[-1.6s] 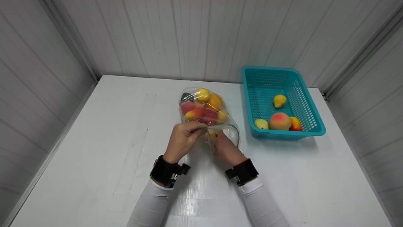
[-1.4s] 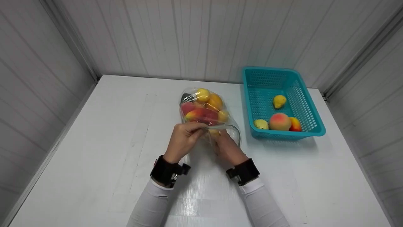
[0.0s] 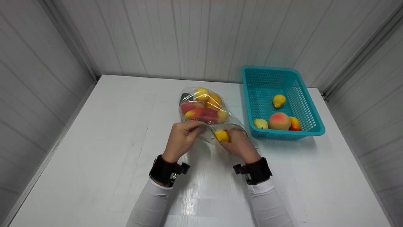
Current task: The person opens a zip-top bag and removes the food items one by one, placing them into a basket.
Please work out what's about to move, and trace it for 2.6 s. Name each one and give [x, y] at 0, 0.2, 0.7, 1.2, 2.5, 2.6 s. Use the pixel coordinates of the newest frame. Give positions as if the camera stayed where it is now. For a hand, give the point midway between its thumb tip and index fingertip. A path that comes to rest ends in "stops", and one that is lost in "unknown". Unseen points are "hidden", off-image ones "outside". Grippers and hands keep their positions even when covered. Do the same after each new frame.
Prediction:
yellow pear: [222, 136] [223, 137] [229, 137] [238, 137] [270, 117] hidden
right hand: [219, 133] [220, 135] [225, 137] [235, 136] [269, 114] unknown

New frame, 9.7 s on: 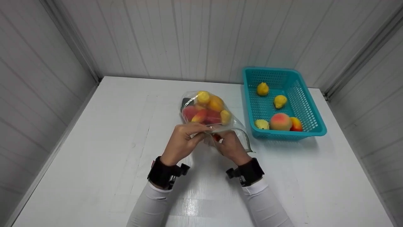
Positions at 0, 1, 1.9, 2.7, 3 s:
orange carrot with green top: [215, 136] [223, 132] [245, 133] [270, 123] hidden
left hand: [209, 131] [207, 128] [202, 125] [201, 124] unknown
right hand: [205, 135] [224, 130] [259, 129] [295, 123] unknown

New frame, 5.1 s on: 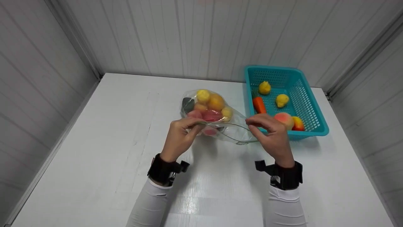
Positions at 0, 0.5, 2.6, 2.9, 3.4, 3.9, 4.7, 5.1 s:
elongated red and yellow mango: [210, 131] [210, 131] [210, 135] [217, 134] [226, 131] [232, 134] [268, 114] [279, 111]
right hand: [245, 123] [225, 131] [208, 129] [215, 133] [227, 131] [235, 133] [271, 116] [281, 113]

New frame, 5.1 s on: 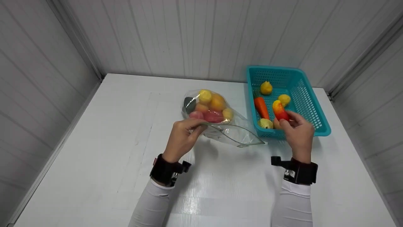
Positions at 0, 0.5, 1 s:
elongated red and yellow mango: [280, 111] [282, 113] [263, 115]

